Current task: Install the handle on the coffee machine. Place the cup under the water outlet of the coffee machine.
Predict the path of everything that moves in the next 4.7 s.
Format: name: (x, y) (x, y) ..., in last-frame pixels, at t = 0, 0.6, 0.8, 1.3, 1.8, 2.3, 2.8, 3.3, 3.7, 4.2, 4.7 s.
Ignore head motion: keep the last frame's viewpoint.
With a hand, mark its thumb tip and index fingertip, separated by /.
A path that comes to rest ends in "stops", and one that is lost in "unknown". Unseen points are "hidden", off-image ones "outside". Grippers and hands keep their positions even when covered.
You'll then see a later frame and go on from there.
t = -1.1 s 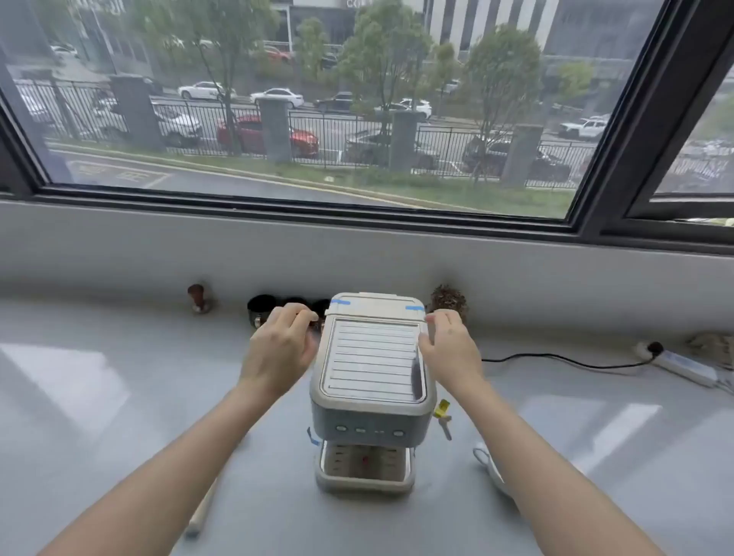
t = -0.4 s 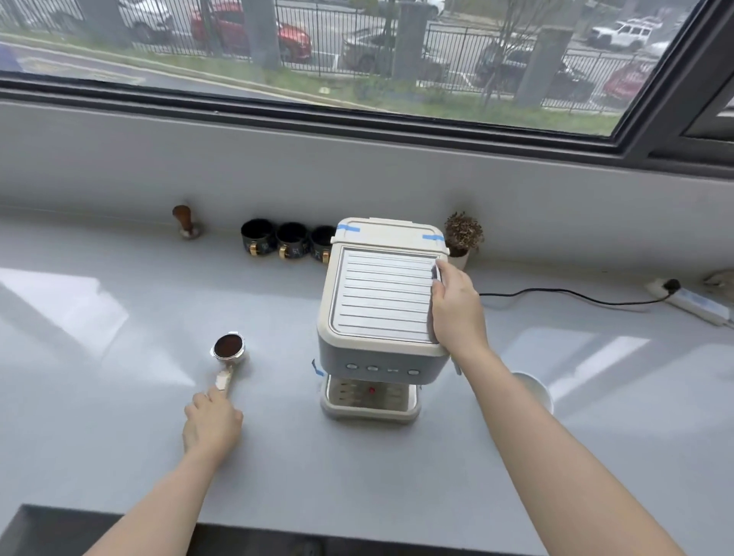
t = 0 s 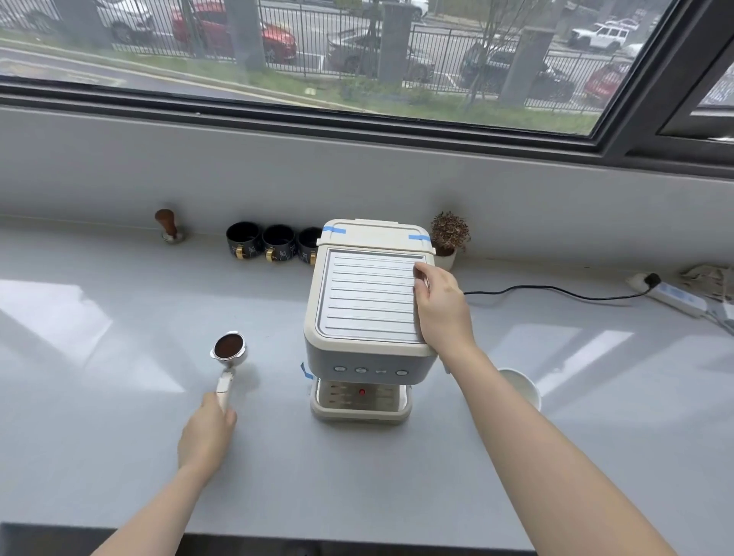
portafilter with cream handle: (226, 375) (336, 407) (335, 400) (310, 384) (310, 382) (345, 399) (367, 409) (366, 413) (364, 421) stops
white cup: (522, 389) (522, 389) (522, 389) (522, 389) (522, 389) (522, 389) (522, 389) (522, 389) (522, 389) (511, 389) (447, 426)
left hand: (222, 414)/(217, 411) (309, 439)/(304, 447) (321, 418)/(317, 425) (309, 391)/(308, 393) (311, 393)/(306, 396) (346, 420)/(342, 422) (383, 426)/(375, 444) (363, 412)/(361, 422) (324, 373)/(306, 317) (326, 372)/(304, 316) (326, 378)/(313, 316)
right hand: (422, 278)/(416, 263) (418, 279)/(416, 265) (419, 278)/(417, 264) (421, 277)/(419, 264) (399, 298)/(391, 277) (407, 297)/(402, 277) (415, 303)/(406, 283) (417, 302)/(412, 281) (470, 346)/(473, 330) (479, 401)/(521, 373) (422, 451)/(458, 395)

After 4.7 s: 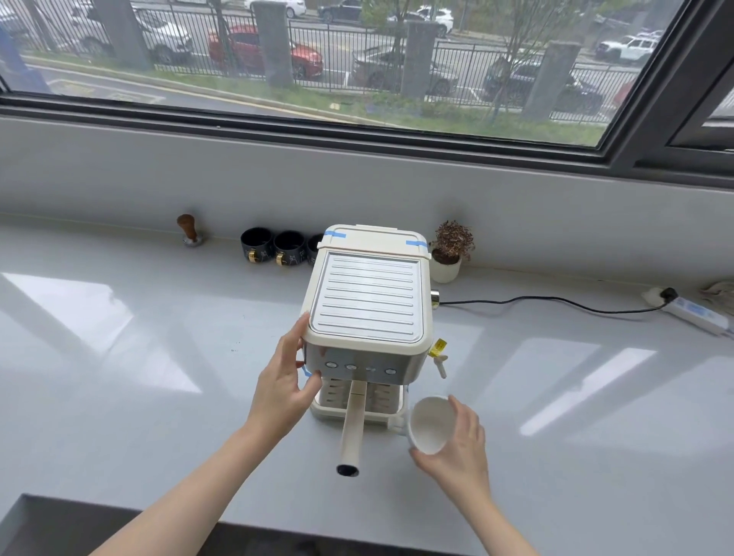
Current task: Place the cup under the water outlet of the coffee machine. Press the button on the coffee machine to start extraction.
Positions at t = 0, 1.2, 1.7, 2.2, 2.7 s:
white cup: (431, 424) (342, 394) stops
right hand: (412, 452)/(451, 399) (389, 409)/(411, 374) (371, 367)/(414, 320) (366, 371)/(410, 332) (367, 372)/(407, 335)

